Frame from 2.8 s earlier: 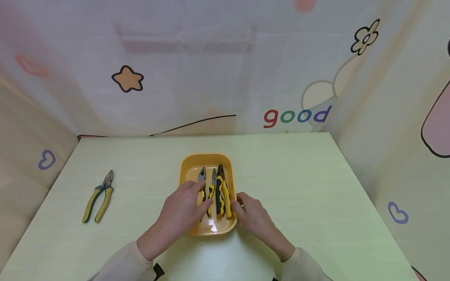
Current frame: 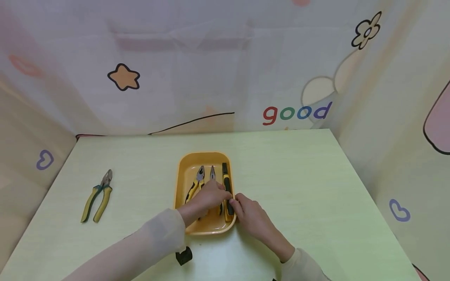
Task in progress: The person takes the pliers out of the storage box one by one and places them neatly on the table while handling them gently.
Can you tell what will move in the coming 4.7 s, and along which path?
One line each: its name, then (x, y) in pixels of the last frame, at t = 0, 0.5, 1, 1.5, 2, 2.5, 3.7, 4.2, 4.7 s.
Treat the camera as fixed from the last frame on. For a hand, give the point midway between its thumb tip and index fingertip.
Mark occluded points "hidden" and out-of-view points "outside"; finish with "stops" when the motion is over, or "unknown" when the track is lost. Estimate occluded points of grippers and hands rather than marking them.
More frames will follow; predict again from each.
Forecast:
yellow and black combination pliers: (227, 187) (227, 185) (222, 180) (212, 181) (198, 182) (191, 174) (159, 158) (141, 159) (120, 164)
left hand: (229, 194) (230, 192) (225, 177) (214, 176) (203, 182) (197, 176) (166, 164) (151, 165) (132, 168)

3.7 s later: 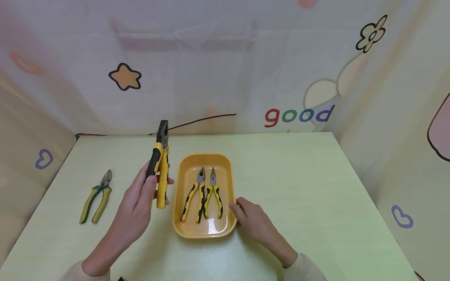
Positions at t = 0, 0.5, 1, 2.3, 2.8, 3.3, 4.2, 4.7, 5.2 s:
yellow and black combination pliers: (160, 160) (141, 160) (120, 165) (74, 171) (81, 173) (98, 180) (120, 186) (122, 191) (124, 190)
left hand: (167, 165) (151, 167) (132, 169) (90, 174) (95, 175) (110, 181) (130, 190) stops

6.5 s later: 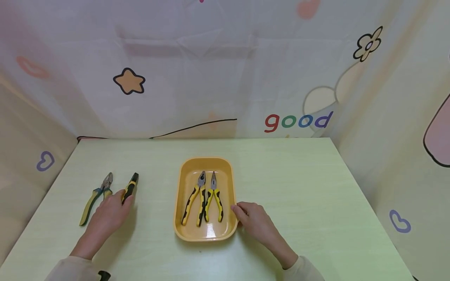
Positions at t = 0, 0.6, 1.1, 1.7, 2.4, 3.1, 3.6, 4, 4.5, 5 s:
left hand: (136, 189) (138, 191) (139, 193) (141, 194) (142, 195) (143, 196) stops

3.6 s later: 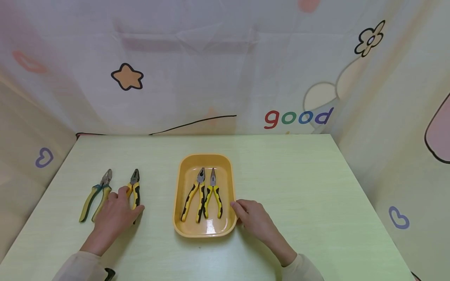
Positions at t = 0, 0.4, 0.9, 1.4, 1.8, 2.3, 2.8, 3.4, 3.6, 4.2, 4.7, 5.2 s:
left hand: (143, 194) (144, 194) (144, 194) (144, 195) (143, 195) (142, 195) (142, 195) (141, 196) (142, 194) (158, 186) (179, 184) (195, 185)

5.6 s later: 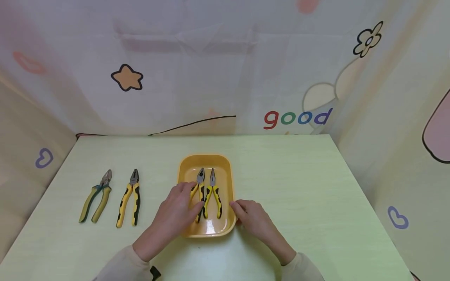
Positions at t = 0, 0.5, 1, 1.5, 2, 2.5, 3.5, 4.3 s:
left hand: (204, 190) (207, 194) (207, 199) (206, 202) (203, 201) (208, 202) (206, 197) (211, 189)

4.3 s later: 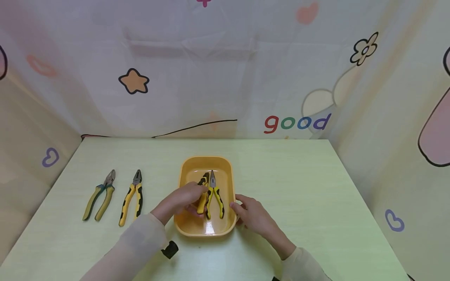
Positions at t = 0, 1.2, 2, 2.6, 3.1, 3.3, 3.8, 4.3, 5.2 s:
yellow and black combination pliers: (200, 193) (199, 187) (181, 176) (165, 170) (148, 167) (142, 167) (133, 171) (134, 173) (135, 180)
left hand: (212, 190) (208, 186) (191, 175) (177, 169) (162, 167) (156, 167) (147, 169) (146, 171) (148, 176)

